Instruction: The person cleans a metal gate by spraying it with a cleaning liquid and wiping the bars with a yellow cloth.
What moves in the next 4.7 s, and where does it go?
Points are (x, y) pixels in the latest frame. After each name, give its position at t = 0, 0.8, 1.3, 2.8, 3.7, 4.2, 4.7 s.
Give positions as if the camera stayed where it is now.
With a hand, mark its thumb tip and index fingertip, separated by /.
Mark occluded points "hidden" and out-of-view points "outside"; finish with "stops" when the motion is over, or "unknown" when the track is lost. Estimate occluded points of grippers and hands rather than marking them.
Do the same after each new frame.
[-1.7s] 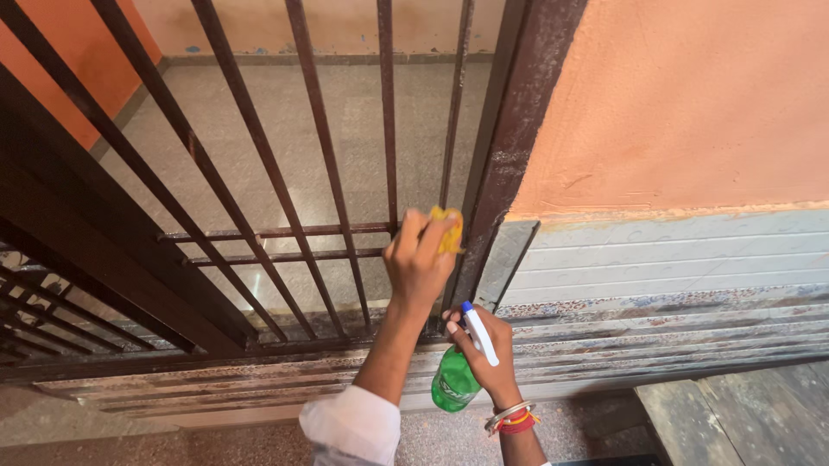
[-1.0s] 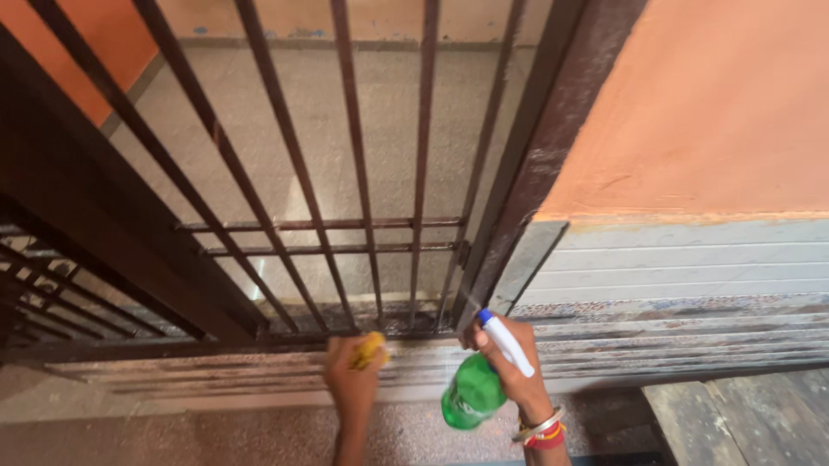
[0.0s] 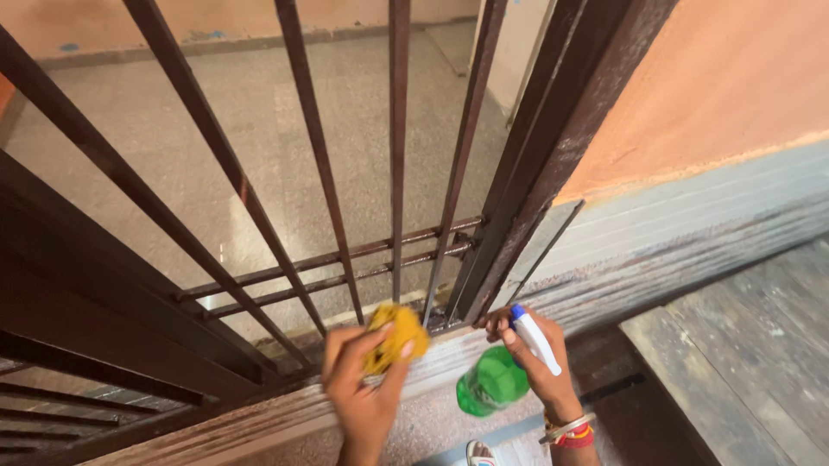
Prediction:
yellow cloth: (396, 337) (459, 244) (469, 258) (482, 237) (469, 263) (472, 269) (426, 277)
green spray bottle: (497, 374) (536, 329) (528, 333) (538, 348) (544, 352) (540, 350) (513, 352)
left hand: (404, 350)/(385, 329) (464, 238)/(459, 237) (477, 263)/(473, 250) (489, 231)/(493, 224) (481, 259)/(482, 255) (482, 275)/(487, 264) (433, 277)/(427, 268)
right hand: (501, 331)/(501, 332) (520, 305)/(523, 304) (493, 300)/(501, 292) (528, 316)/(529, 318) (537, 318)/(535, 319) (531, 315)/(531, 318) (508, 318)/(506, 318)

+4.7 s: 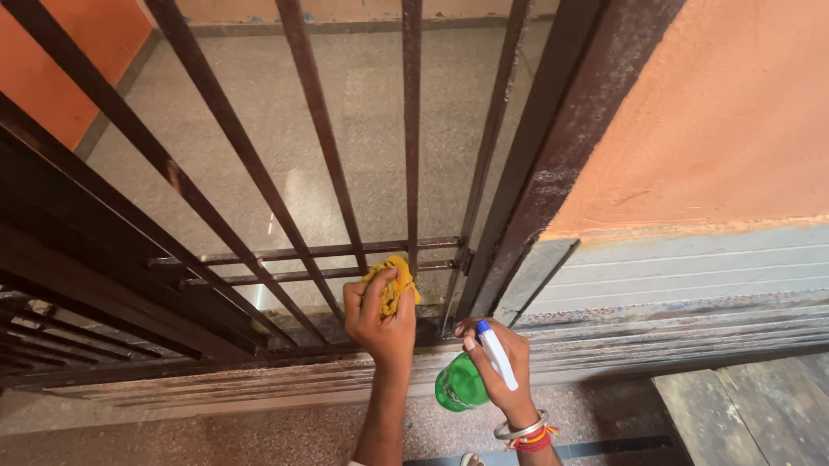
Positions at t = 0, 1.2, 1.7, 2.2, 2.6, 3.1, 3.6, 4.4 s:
yellow cloth: (392, 281) (367, 267) (369, 277) (372, 304) (386, 320) (381, 342) (390, 347) (396, 345)
green spray bottle: (466, 377) (459, 379) (445, 378) (411, 354) (401, 363) (407, 372) (423, 367) (422, 370)
left hand: (401, 282)/(393, 273) (370, 266)/(363, 259) (366, 290)/(358, 269) (356, 324)/(353, 306) (342, 345)/(357, 313) (394, 348)/(387, 307) (367, 361)/(391, 331) (386, 371)/(397, 346)
right hand: (469, 339)/(468, 339) (466, 338)/(465, 338) (451, 336)/(450, 338) (397, 344)/(410, 320) (411, 339)/(405, 304) (403, 348)/(397, 321) (415, 340)/(412, 316) (418, 347)/(413, 319)

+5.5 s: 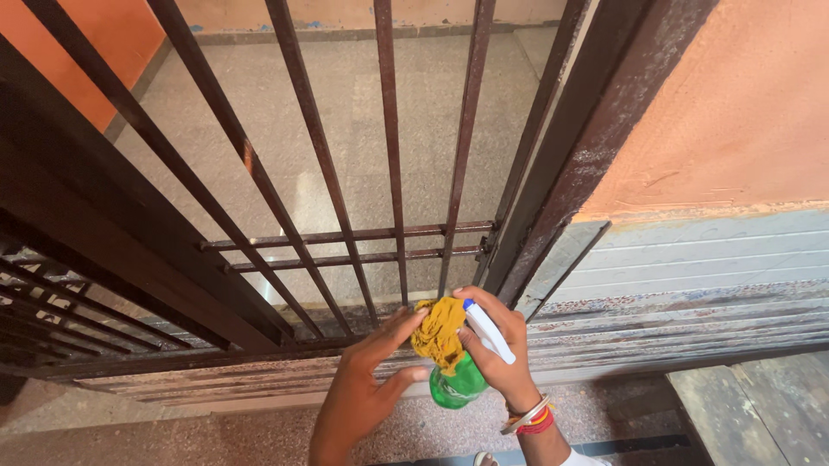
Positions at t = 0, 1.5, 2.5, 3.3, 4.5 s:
yellow cloth: (440, 331) (405, 231) (404, 271) (404, 279) (406, 283)
green spray bottle: (461, 374) (476, 347) stops
left hand: (429, 371)/(424, 311) (413, 243)/(397, 225) (410, 276)/(397, 263) (411, 281)/(399, 268) (414, 284)/(400, 279)
right hand: (459, 331)/(459, 296) (462, 283)/(466, 258) (454, 287)/(463, 252) stops

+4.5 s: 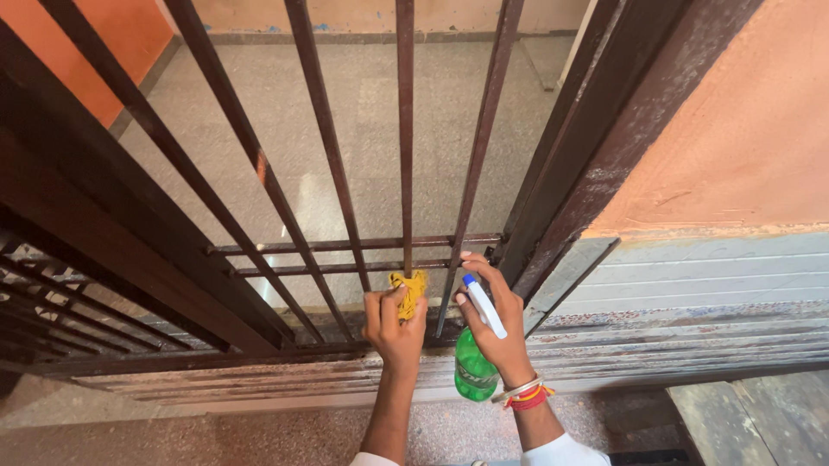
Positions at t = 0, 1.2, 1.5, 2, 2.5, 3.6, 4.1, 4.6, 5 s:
yellow cloth: (409, 291) (409, 268) (443, 293) (459, 277) (473, 272) (458, 285) (386, 264) (409, 266) (407, 257)
green spray bottle: (475, 357) (485, 360) (493, 367) (534, 386) (550, 401) (548, 388) (506, 369) (467, 349) (465, 345)
left hand: (417, 292)/(403, 288) (420, 270)/(403, 266) (444, 296)/(429, 291) (470, 282)/(449, 276) (478, 275)/(461, 272) (460, 280)/(448, 279) (406, 272)/(391, 252) (415, 277)/(415, 262) (420, 260)/(412, 251)
right hand: (459, 297)/(466, 265) (464, 302)/(471, 271) (481, 313)/(485, 286) (522, 330)/(524, 303) (536, 343)/(538, 317) (532, 335)/(532, 310) (491, 320)/(493, 296) (456, 281)/(464, 248) (456, 283)/(463, 253)

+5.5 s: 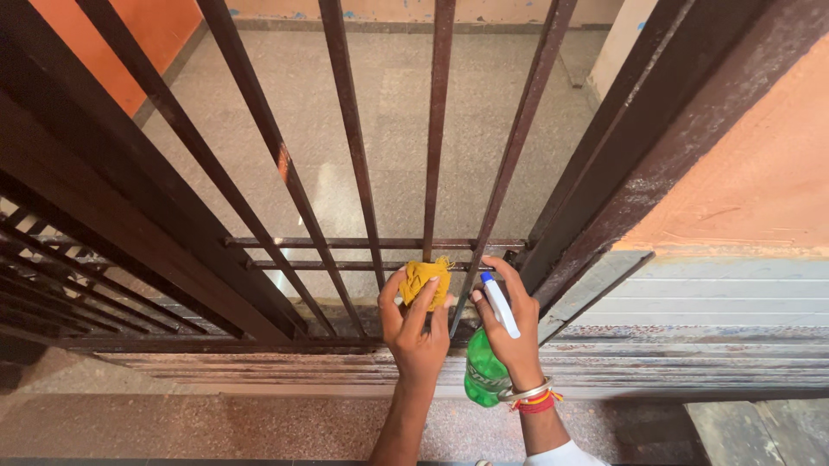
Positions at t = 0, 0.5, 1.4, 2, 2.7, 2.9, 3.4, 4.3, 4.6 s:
yellow cloth: (425, 283) (430, 288) (430, 261) (429, 271) (428, 275) (430, 262) (428, 255) (428, 277) (430, 286)
green spray bottle: (487, 359) (492, 371) (495, 378) stops
left hand: (446, 297)/(435, 280) (439, 299)/(418, 278) (438, 272)/(423, 259) (438, 276)/(423, 265) (436, 278)/(421, 270) (437, 266)/(422, 260) (436, 262)/(422, 256) (438, 281)/(423, 276) (436, 289)/(422, 278)

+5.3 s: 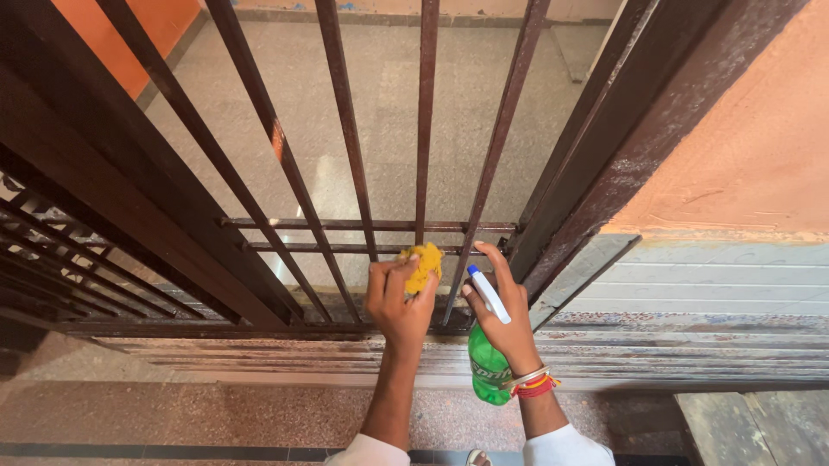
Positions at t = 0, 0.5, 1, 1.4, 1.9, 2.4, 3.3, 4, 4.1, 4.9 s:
yellow cloth: (422, 267) (421, 266) (423, 252) (421, 264) (420, 275) (420, 259) (418, 272) (418, 268) (417, 250) (418, 254)
left hand: (429, 270)/(414, 261) (429, 271)/(415, 265) (425, 255)/(409, 248) (426, 264)/(411, 258) (421, 279)/(408, 267) (423, 262)/(408, 253) (419, 275)/(405, 265) (419, 268)/(406, 260) (419, 255)/(403, 245) (417, 261)/(404, 247)

